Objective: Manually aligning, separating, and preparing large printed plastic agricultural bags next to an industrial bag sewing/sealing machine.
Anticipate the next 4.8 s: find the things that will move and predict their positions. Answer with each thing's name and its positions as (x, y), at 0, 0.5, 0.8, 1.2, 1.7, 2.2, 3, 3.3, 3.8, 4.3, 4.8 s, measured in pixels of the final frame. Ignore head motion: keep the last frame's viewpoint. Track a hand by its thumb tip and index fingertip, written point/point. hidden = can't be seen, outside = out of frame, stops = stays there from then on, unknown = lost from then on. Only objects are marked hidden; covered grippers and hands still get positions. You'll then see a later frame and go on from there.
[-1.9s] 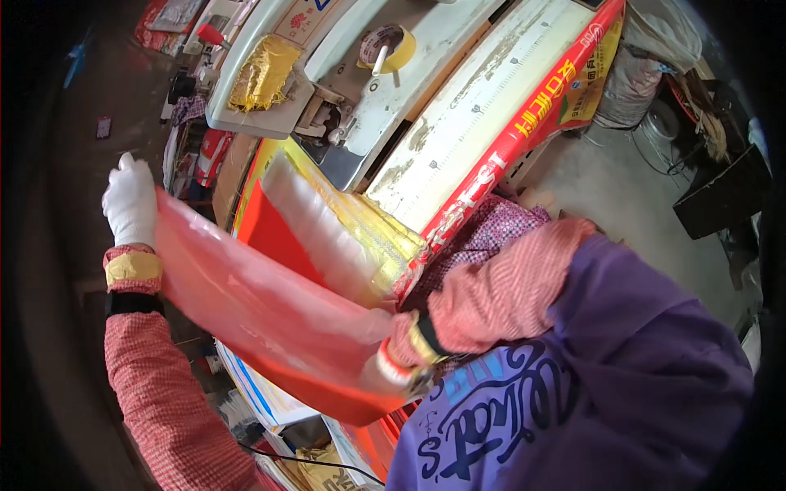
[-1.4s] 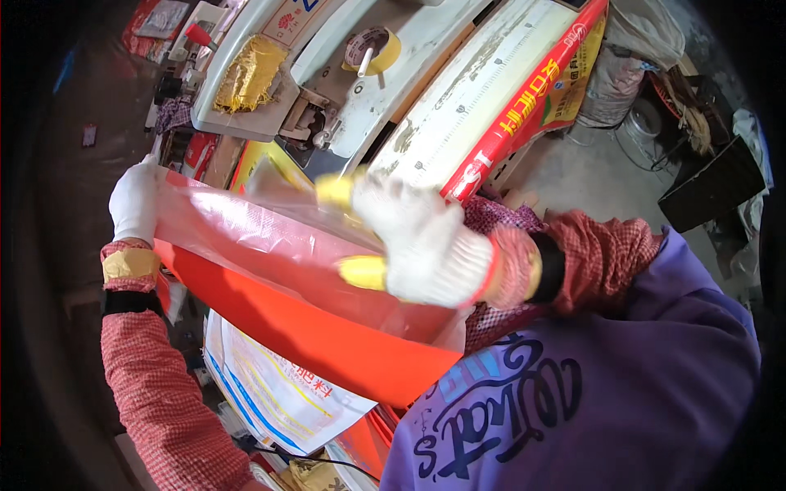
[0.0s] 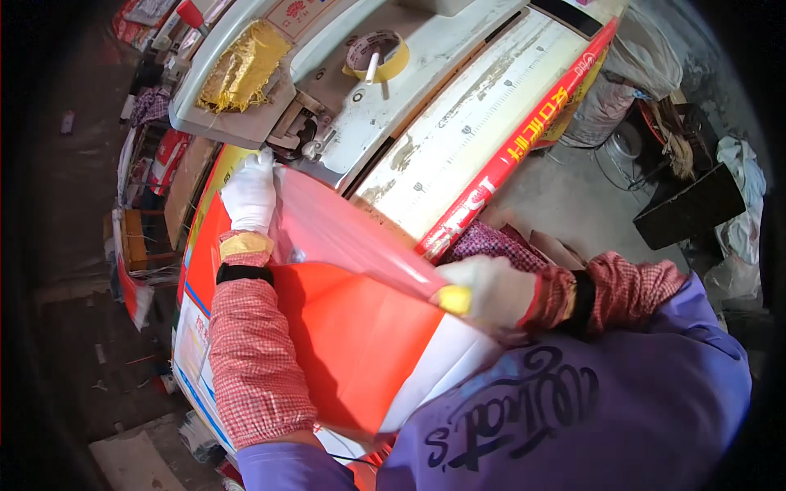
orange and white printed plastic bag with clear liner: (356, 331) (350, 307) (342, 308) (338, 294) (274, 257) (250, 201) (236, 243) (240, 250) (242, 266) (260, 279) (275, 289)
left hand: (266, 167)/(264, 160) (267, 154)/(269, 142) (267, 173)/(265, 174) (237, 144)/(241, 139) (246, 190)/(254, 183) (307, 304)/(302, 277) (315, 373)/(271, 293) (330, 388)/(340, 363) (329, 455)/(286, 437) (420, 415)/(412, 412) (435, 420)/(427, 413)
right hand: (439, 299)/(432, 285) (445, 262)/(427, 247) (468, 278)/(455, 260) (436, 245)/(436, 236) (322, 187)/(323, 175) (336, 192)/(324, 185) (323, 193)/(314, 187) (320, 192)/(314, 185) (325, 193)/(317, 188) (326, 274)/(333, 272) (320, 236)/(330, 215)

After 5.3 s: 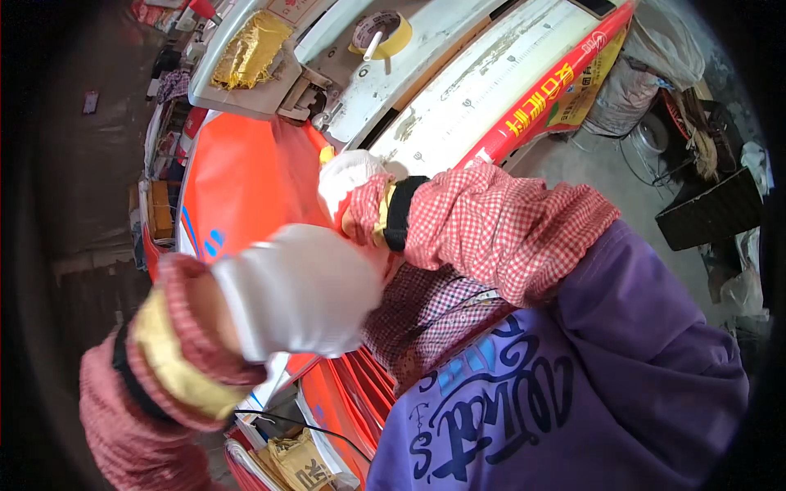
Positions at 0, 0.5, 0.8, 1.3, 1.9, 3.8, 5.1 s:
orange and white printed plastic bag with clear liner: (252, 190) (230, 189) (253, 231) (261, 234) (275, 229) (225, 199) (174, 228)
left hand: (355, 333)/(328, 310) (333, 325)/(315, 303) (387, 360)/(380, 353) (386, 373)/(368, 367) (261, 211)/(286, 158) (375, 242)/(350, 231) (194, 306)/(168, 296)
right hand: (340, 186)/(345, 177) (297, 195)/(311, 196) (294, 189)/(310, 194) (301, 159)/(309, 176) (326, 196)/(339, 189) (367, 173)/(373, 162) (317, 210)/(296, 206)

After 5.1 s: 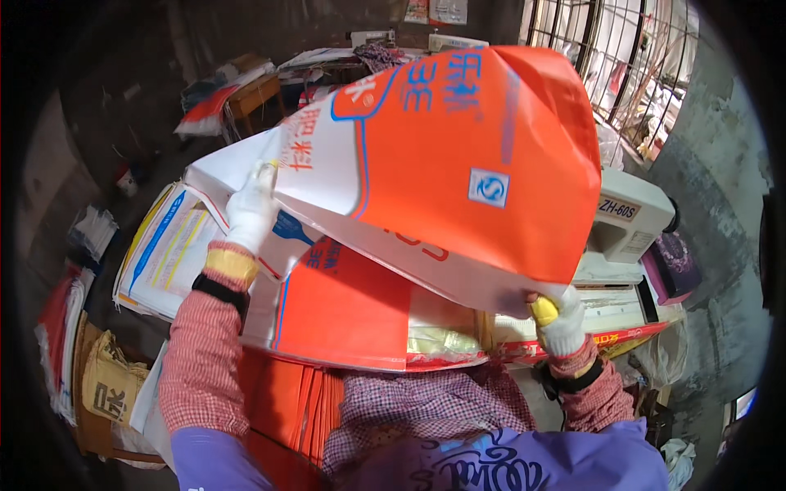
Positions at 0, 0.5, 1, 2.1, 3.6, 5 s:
orange and white printed plastic bag with clear liner: (418, 166) (317, 230) (270, 298) (354, 363) (232, 417) (466, 444)
orange and white printed plastic bag with clear liner: (307, 301) (307, 301) (307, 301) (307, 301) (307, 301) (358, 263)
left hand: (270, 195)/(269, 156) (188, 230)/(192, 205) (155, 361)/(156, 354) (307, 457)/(274, 426) outside (418, 360)/(426, 356)
right hand: (532, 296)/(525, 282) (495, 321)/(490, 287) (387, 220)/(364, 206) (467, 264)/(451, 251) (340, 341)/(342, 327) (462, 313)/(449, 324)

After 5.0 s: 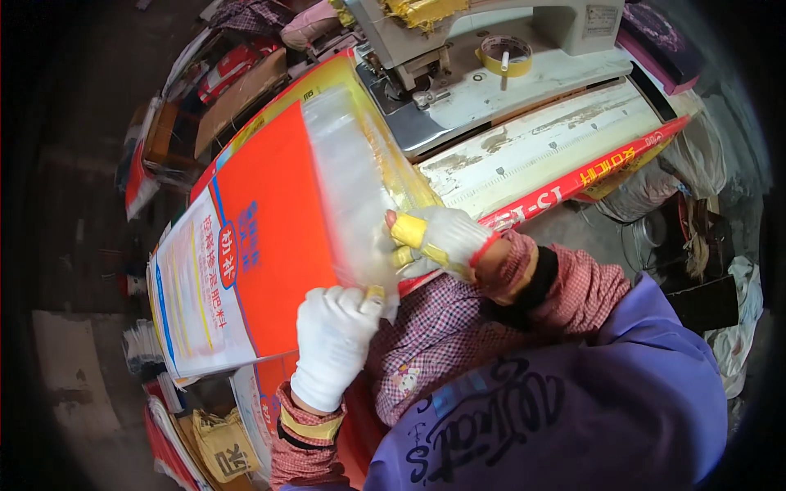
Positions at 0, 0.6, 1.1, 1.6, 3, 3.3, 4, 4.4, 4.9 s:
orange and white printed plastic bag with clear liner: (258, 245) (243, 262) (241, 268) (255, 286) (258, 257) (283, 240) (291, 266) (288, 298) (382, 273)
left hand: (365, 307)/(372, 298) (353, 255)/(333, 233) (194, 296)/(186, 285) (390, 430)/(396, 418) outside (210, 18)/(207, 17) (241, 19)/(236, 18) (302, 50)/(297, 49) (355, 96)/(360, 96)
right hand: (386, 226)/(385, 241) (327, 231)/(352, 246) (318, 259)/(303, 242) (315, 130)/(305, 141) (375, 329)/(378, 315) (403, 236)/(400, 227) (383, 234)/(384, 232) (369, 245)/(359, 232) (517, 250)/(503, 234)

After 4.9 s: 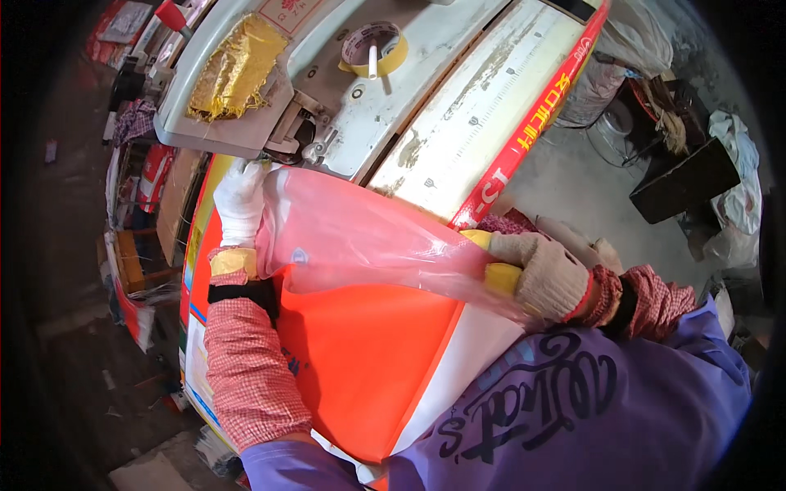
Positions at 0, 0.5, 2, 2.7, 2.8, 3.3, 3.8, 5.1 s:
orange and white printed plastic bag with clear liner: (368, 331) (362, 325) (256, 245) (279, 283) (283, 280) (229, 243) (227, 278) (259, 276)
left hand: (257, 172)/(262, 169) (271, 184)/(277, 175) (351, 288)/(318, 302) (431, 414)/(421, 407) (440, 413)/(426, 406) (355, 398)/(348, 352) (397, 432)/(364, 429) (379, 408)/(377, 402)
right hand: (480, 269)/(459, 255) (495, 290)/(483, 260) (305, 178)/(305, 171) (339, 266)/(327, 248) (342, 217)/(339, 195) (310, 232)/(319, 231) (305, 231)/(306, 226) (335, 244)/(331, 235)

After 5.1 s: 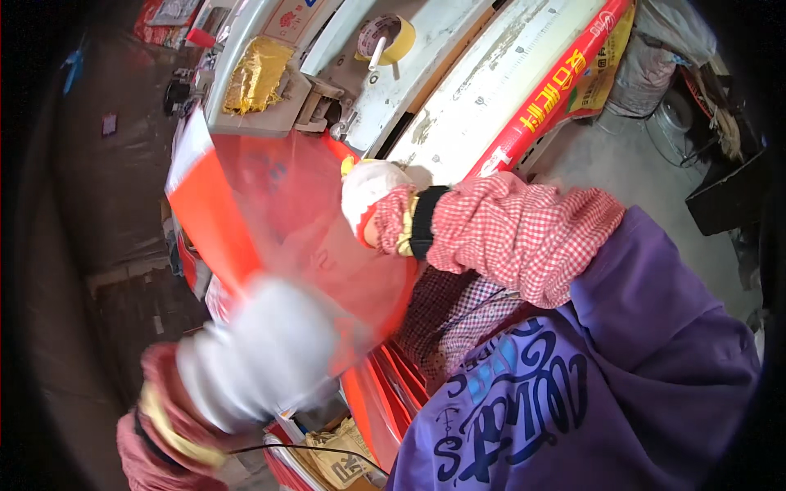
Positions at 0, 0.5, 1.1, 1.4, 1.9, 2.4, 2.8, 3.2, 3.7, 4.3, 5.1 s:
orange and white printed plastic bag with clear liner: (282, 227) (239, 206) (227, 237) (204, 291) (234, 249) (294, 283) (294, 339) (305, 342) (319, 342) (317, 329) (310, 382)
left hand: (333, 334)/(332, 328) (347, 190)/(342, 190) (180, 349)/(165, 346) (221, 328)/(173, 317) (268, 326)/(260, 319) (272, 376)/(267, 365) (286, 392)/(279, 382) (295, 406)/(299, 404) (358, 446)/(376, 420) (391, 400)/(392, 401) (408, 404)/(395, 396)
right hand: (361, 208)/(360, 201) (341, 172)/(334, 168) (311, 194)/(308, 187) (274, 269)/(282, 261) (318, 223)/(312, 212) (308, 331)/(284, 323) (208, 229)/(197, 224) (258, 241)/(258, 231) (338, 247)/(313, 242) (340, 216)/(325, 215) (409, 410)/(399, 411)

